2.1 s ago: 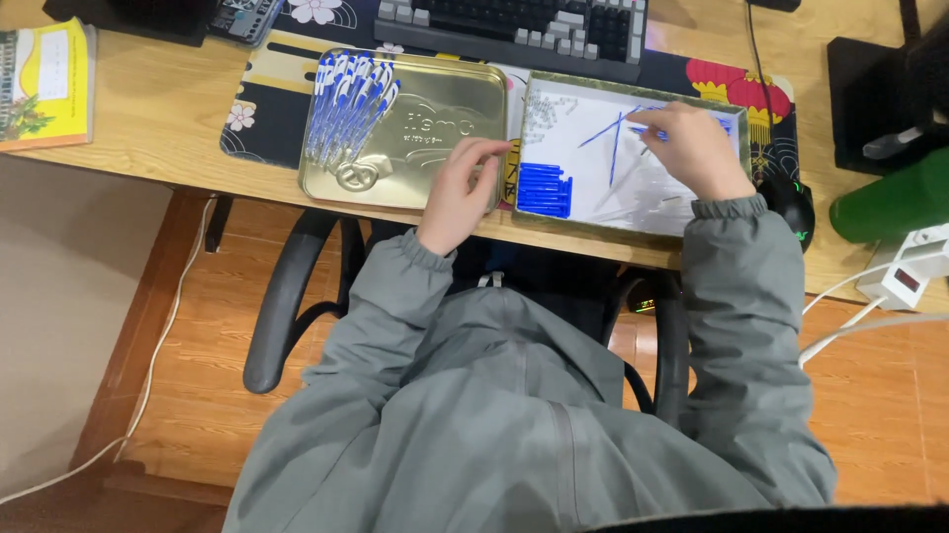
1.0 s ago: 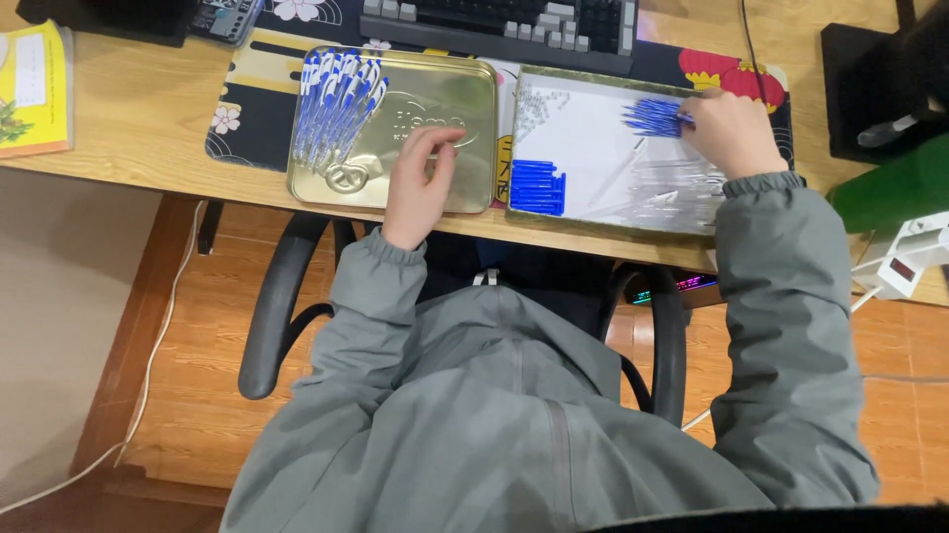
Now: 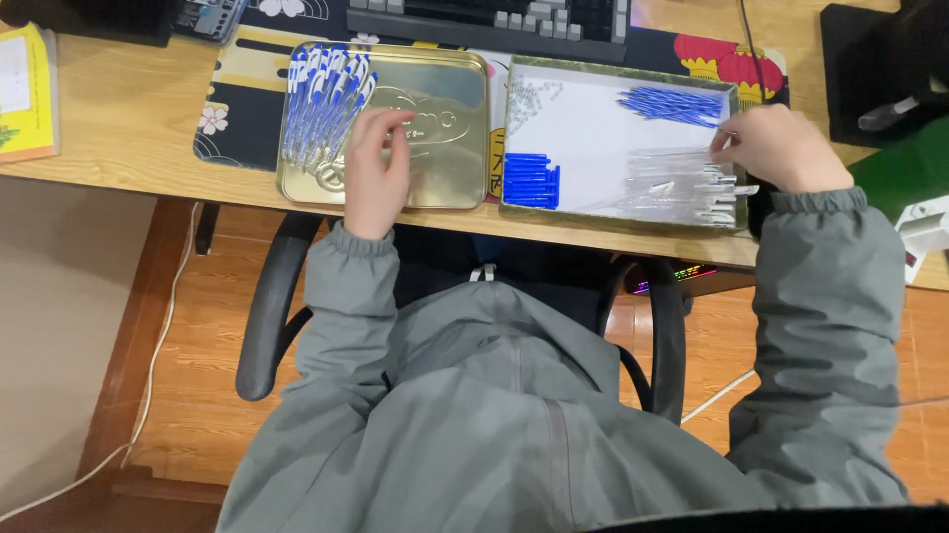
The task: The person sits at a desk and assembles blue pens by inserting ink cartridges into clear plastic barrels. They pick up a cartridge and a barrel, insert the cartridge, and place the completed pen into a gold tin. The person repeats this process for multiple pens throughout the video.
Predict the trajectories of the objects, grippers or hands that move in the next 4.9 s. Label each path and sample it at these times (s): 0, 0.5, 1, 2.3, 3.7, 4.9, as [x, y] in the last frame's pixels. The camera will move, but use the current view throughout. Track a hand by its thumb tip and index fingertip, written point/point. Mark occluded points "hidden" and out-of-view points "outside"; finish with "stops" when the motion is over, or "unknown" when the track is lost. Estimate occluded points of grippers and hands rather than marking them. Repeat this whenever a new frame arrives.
blue and white pen with clear barrel: hidden hidden [399, 114] [534, 202] [536, 220] [532, 198]
left hand: [396, 130]/[414, 118] [386, 122]/[382, 107] [399, 146]/[400, 104] [518, 194]/[517, 171] [554, 226]/[544, 200] [518, 202]/[529, 204]
right hand: [720, 153]/[718, 161] [693, 134]/[701, 141] [700, 137]/[672, 198] [559, 212]/[540, 200] [597, 204]/[571, 190] [537, 202]/[531, 195]

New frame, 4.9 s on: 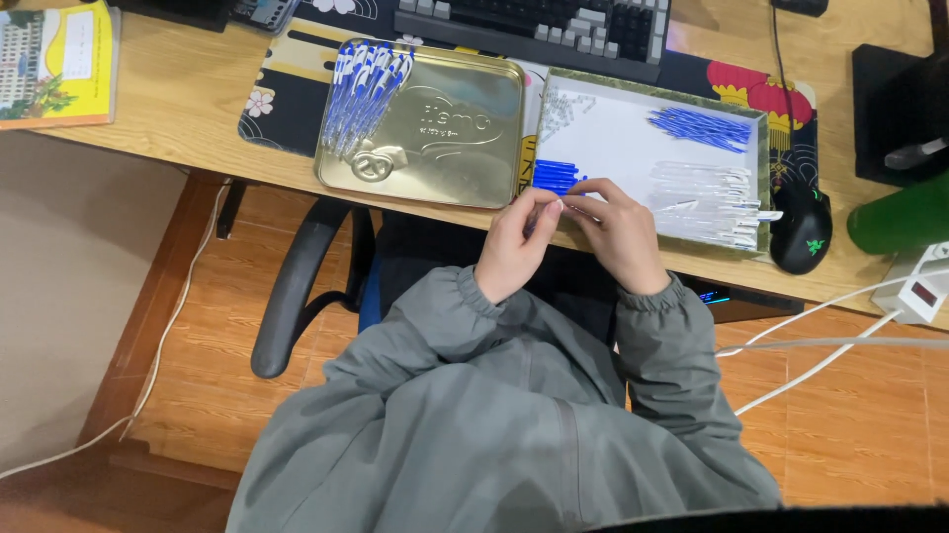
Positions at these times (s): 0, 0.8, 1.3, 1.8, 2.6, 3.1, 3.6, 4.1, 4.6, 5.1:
blue and white pen with clear barrel: [565, 204] [577, 245] [626, 194] [636, 183] [759, 151] [669, 152] [708, 122] [603, 133] [654, 153] [695, 169]
blue ink cartridge: hidden hidden hidden hidden [618, 205] [594, 180] [607, 195] [569, 161] [679, 114] hidden
left hand: [553, 206]/[562, 209] [534, 204]/[545, 193] [565, 210]/[571, 196] [595, 249]/[595, 236] [584, 245]/[585, 235] [570, 225]/[571, 220] [575, 237]/[576, 230] [556, 214]/[560, 216] [550, 212]/[565, 198] [433, 135]/[440, 114]
right hand: [568, 209]/[563, 202] [587, 212]/[569, 208] [613, 201]/[599, 187] [626, 187]/[617, 197] [754, 166]/[719, 154] [663, 173]/[649, 164] [675, 136]/[657, 136] [590, 147]/[574, 153] [689, 125]/[711, 140] [718, 175]/[715, 175]

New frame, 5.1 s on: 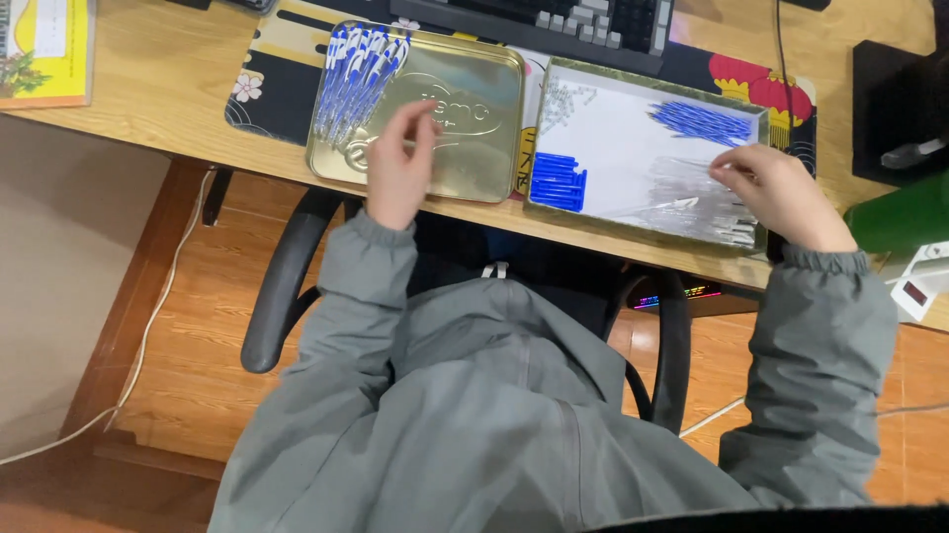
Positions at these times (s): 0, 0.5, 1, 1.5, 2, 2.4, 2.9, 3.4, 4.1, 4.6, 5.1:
blue and white pen with clear barrel: hidden hidden hidden hidden [541, 172] [564, 228] [554, 232] [549, 220] [549, 214] [543, 206] [541, 205]
blue and white pen with clear barrel: hidden hidden hidden hidden [584, 150] [605, 202] [673, 189] [668, 191] [683, 237] [611, 266] [601, 260]
left hand: [427, 125]/[435, 103] [382, 110]/[367, 96] [378, 111]/[369, 102] [377, 112]/[369, 112] [523, 195]/[525, 184] [568, 235]/[573, 201] [561, 229]/[566, 187] [550, 214]/[549, 187] [523, 192]/[534, 178] [524, 194]/[534, 175] [529, 199]/[540, 180]
right hand: [717, 171]/[713, 171] [728, 187]/[718, 182] [717, 182]/[708, 178] [711, 181]/[702, 177] [632, 194]/[618, 155] [586, 205]/[581, 203] [659, 184]/[757, 135] [655, 184]/[737, 137] [659, 191]/[666, 177] [560, 226]/[552, 215] [560, 215]/[550, 206]

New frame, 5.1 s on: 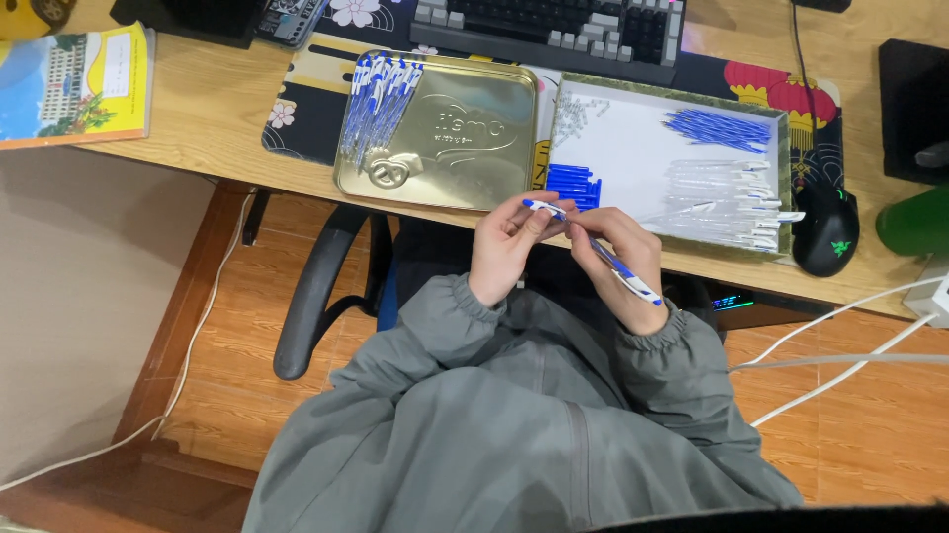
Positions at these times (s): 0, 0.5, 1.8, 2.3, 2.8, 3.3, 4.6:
blue and white pen with clear barrel: [558, 215] [559, 215] [695, 176] [709, 168] [644, 188] [660, 146] [732, 203]
blue and white pen with clear barrel: [617, 266] [627, 266] [717, 232] [726, 233] [681, 232] [743, 228] [781, 232]
left hand: [546, 209]/[556, 191] [549, 215]/[554, 191] [602, 207]/[599, 195] [574, 219]/[576, 210] [608, 189]/[629, 142] [612, 170]/[619, 150] [573, 215]/[587, 206]
right hand: [576, 224]/[566, 215] [578, 222]/[569, 216] [687, 184]/[696, 180] [700, 180]/[699, 181] [642, 205]/[645, 190] [725, 162]/[696, 144] [758, 211]/[759, 197]

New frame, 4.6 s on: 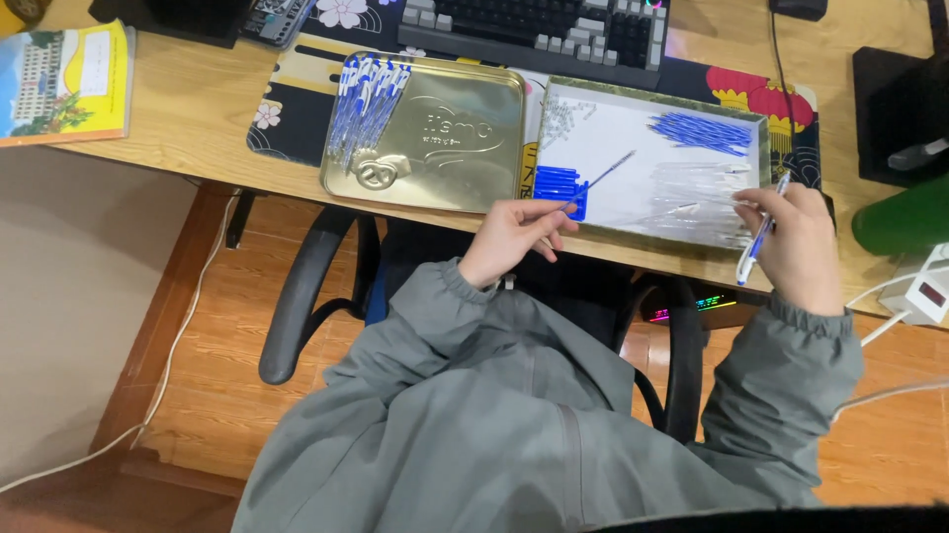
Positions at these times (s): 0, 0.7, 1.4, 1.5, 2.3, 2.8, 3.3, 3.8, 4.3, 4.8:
blue and white pen with clear barrel: [762, 231] [685, 232] [609, 139] [604, 129] [583, 177] [646, 169] [714, 159] [696, 161] [711, 149] [650, 249]
blue ink cartridge: [601, 176] [614, 194] [549, 145] [552, 150] [523, 162] [581, 129] [689, 120] hidden hidden hidden
blue and white pen with clear barrel: hidden hidden hidden hidden hidden hidden hidden hidden [418, 111] [568, 214]
left hand: [561, 215]/[575, 206] [571, 229]/[581, 217] [533, 196]/[548, 190] [536, 199]/[551, 194] [521, 189]/[539, 184] [524, 192]/[530, 161] [407, 152]/[393, 122] [400, 146]/[390, 126] [373, 148]/[373, 112] [515, 217]/[527, 198]
right hand: [740, 211]/[741, 197] [649, 188]/[637, 173] [589, 129]/[602, 135] [588, 123]/[600, 128] [527, 146]/[521, 136] [579, 139]/[578, 125] [728, 140]/[715, 146] [693, 144]/[699, 149] [719, 126]/[709, 126] [617, 196]/[598, 203]

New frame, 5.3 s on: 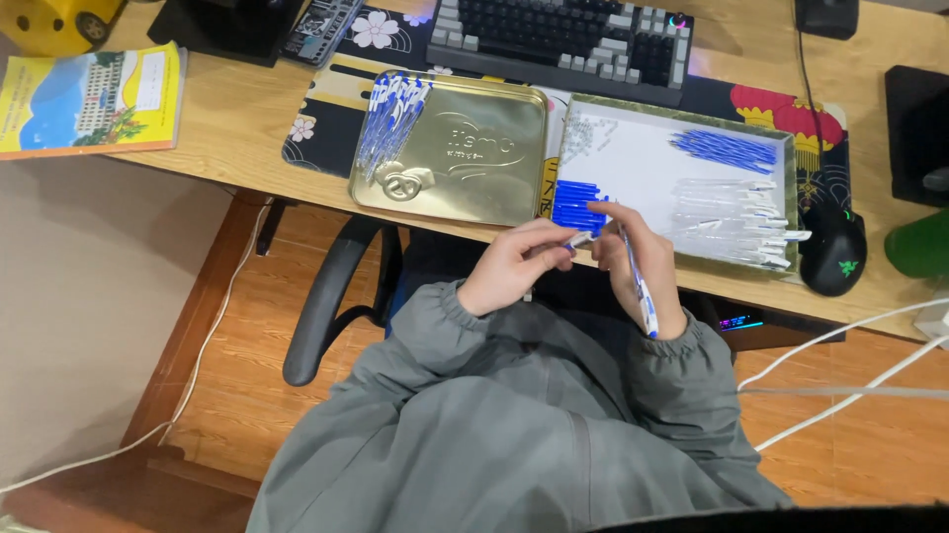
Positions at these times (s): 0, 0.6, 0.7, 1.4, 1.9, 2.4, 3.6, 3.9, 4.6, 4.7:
blue and white pen with clear barrel: [638, 278] [652, 277] [645, 284] [623, 295] [612, 299] [613, 296] [728, 275] [728, 273] [696, 276] [680, 277]
blue and white pen with clear barrel: [571, 243] [566, 239] [573, 242] [568, 235] [561, 233] [562, 232] [689, 210] [690, 209] [656, 222] [641, 226]
left hand: [567, 252]/[580, 231] [559, 243]/[560, 221] [562, 244]/[567, 226] [560, 238]/[565, 219] [555, 235]/[559, 215] [560, 235]/[551, 209] [592, 240]/[596, 227] [587, 234]/[591, 224] [602, 222]/[619, 180] [623, 236]/[645, 185]
right hand: [610, 231]/[592, 207] [588, 247]/[588, 238] [582, 242]/[583, 234] [579, 246]/[578, 237] [568, 250]/[569, 242] [570, 244]/[566, 227] [691, 224]/[698, 221] [690, 221]/[695, 218] [663, 235]/[662, 218] [648, 239]/[644, 223]

